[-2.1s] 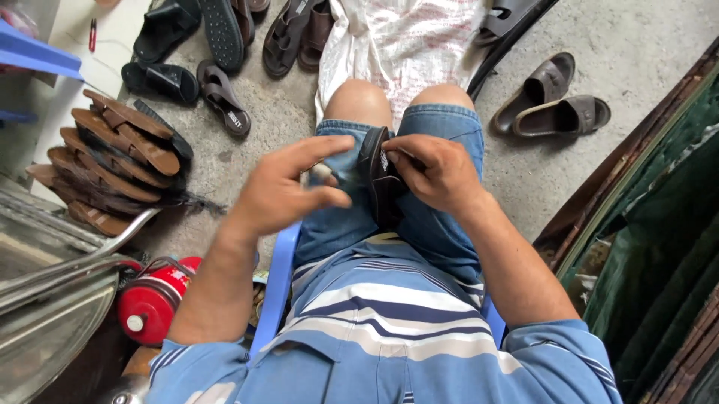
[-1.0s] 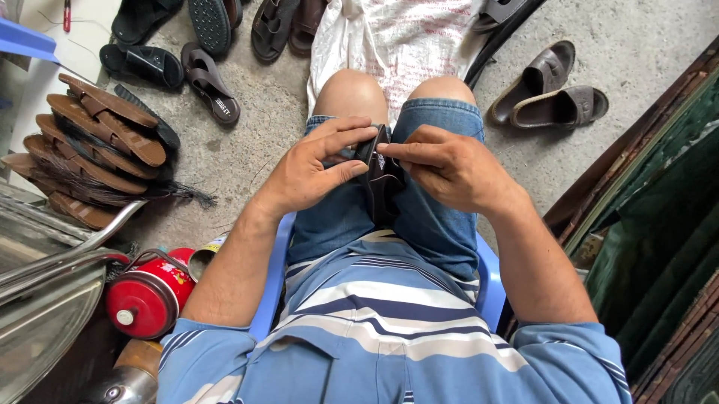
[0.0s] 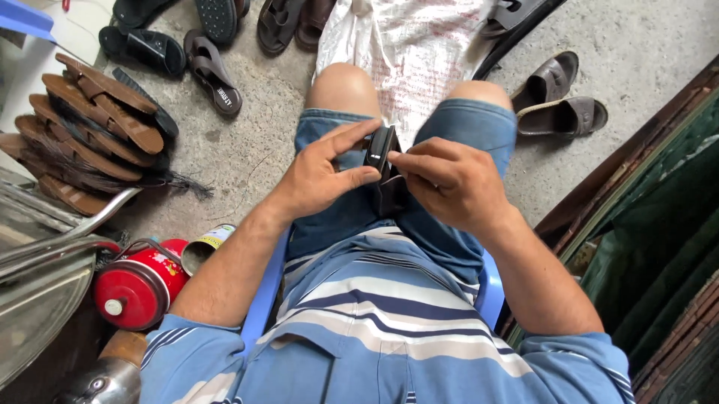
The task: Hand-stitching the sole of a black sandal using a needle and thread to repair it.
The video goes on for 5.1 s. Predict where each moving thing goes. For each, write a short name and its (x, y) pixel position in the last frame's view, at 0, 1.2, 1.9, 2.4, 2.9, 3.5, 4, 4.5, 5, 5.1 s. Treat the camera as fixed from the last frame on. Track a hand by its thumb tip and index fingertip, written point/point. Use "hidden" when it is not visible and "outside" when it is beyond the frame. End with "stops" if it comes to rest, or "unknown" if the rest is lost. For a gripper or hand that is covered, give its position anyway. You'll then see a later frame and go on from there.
black sandal: (384, 166) (375, 170) (383, 165) (383, 175) (384, 181) (375, 181) (378, 184) (382, 178) stops
stitching needle: (375, 157) hidden hidden (391, 199) hidden hidden hidden hidden hidden hidden
thin sewing thread: hidden (372, 192) (376, 195) (380, 200) (382, 203) hidden hidden hidden hidden hidden
left hand: (378, 171)/(375, 117) (350, 198)/(369, 166) (372, 184)/(375, 177) (365, 211)/(367, 208) (332, 213)/(339, 198) (348, 221)/(350, 187) (292, 160)/(290, 143) (367, 203)/(372, 164) stops
right hand: (408, 167)/(393, 163) (390, 196)/(370, 182) (387, 197)/(378, 168) (406, 201)/(406, 198) (453, 180)/(445, 164) (385, 188)/(376, 185) (400, 204)/(381, 188) (394, 199)/(372, 188) stops

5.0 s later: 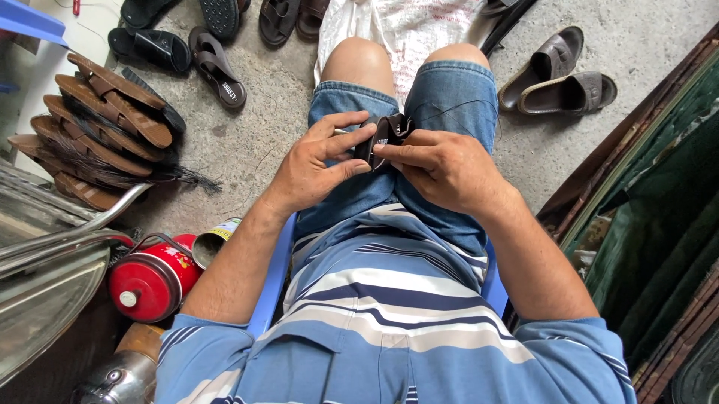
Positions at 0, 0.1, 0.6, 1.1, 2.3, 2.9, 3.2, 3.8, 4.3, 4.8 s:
black sandal: (383, 139) (384, 141) (378, 142) (382, 145) (396, 146) (393, 157) (391, 164) (390, 163) (384, 157) (380, 163)
stitching needle: hidden hidden (369, 154) (372, 157) (434, 171) hidden hidden hidden (392, 184) hidden
thin sewing thread: hidden hidden hidden (355, 189) (397, 166) (378, 198) (390, 192) (376, 191) (366, 191) hidden
left hand: (371, 167)/(375, 125) (373, 168)/(376, 126) (356, 167)/(350, 139) (332, 218)/(340, 210) (385, 163)/(390, 157) (364, 197)/(370, 196) (359, 203)/(365, 201) (355, 205)/(364, 203) (335, 196)/(343, 188) (349, 206)/(348, 165)
right hand: (400, 161)/(378, 152) (400, 162)/(380, 154) (392, 160)/(385, 154) (396, 164)/(387, 160) (442, 185)/(427, 137) (388, 198)/(387, 194) (417, 190)/(409, 177) (574, 128)/(565, 150) (394, 186)/(385, 174) (381, 175)/(377, 169)

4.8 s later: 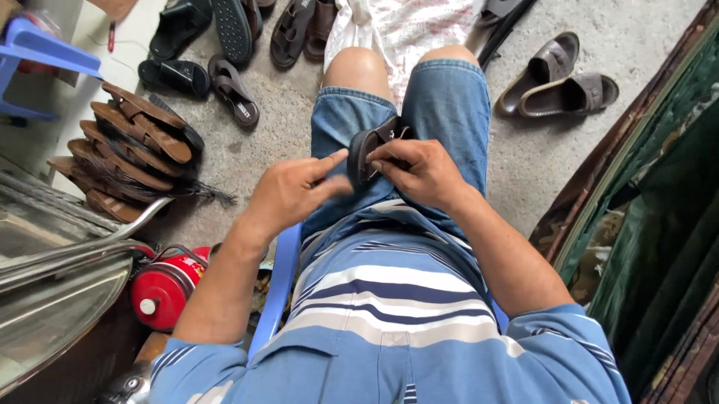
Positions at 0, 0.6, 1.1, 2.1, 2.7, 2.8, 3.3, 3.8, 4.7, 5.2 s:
black sandal: (373, 151) (374, 150) (378, 146) (375, 146) (382, 141) (380, 144) (384, 142) (379, 147) stops
stitching needle: hidden hidden hidden (363, 160) (383, 158) (386, 157) (404, 155) hidden hidden (378, 164)
thin sewing thread: hidden hidden hidden hidden hidden hidden (390, 160) (379, 157) (375, 168) (373, 174)
left hand: (345, 193)/(343, 155) (299, 143)/(299, 127) (361, 175)/(363, 135) (330, 194)/(333, 188) (343, 180)/(373, 151) (351, 177)/(372, 154) (378, 173)/(384, 158) (364, 161)/(367, 154) (354, 185)/(362, 180) (331, 197)/(341, 193)
right hand: (375, 163)/(371, 157) (393, 170)/(376, 157) (392, 169)/(368, 157) (387, 168)/(377, 161) (395, 176)/(373, 161) (424, 175)/(391, 156) (433, 162)/(404, 148) (387, 160)/(378, 143) (695, 73)/(653, 82) (382, 164)/(373, 161)

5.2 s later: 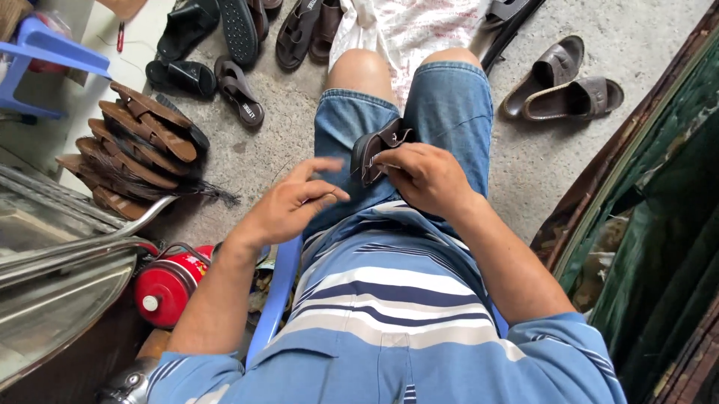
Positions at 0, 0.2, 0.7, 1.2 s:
black sandal: (379, 151) (373, 150) (372, 152) (336, 103)
left hand: (332, 197)/(342, 193) (299, 196)/(312, 209) (338, 165)/(345, 150) (283, 77)/(304, 71)
right hand: (384, 166)/(374, 163) (378, 158)/(374, 153) (375, 161)/(371, 159) (385, 143)/(382, 139)

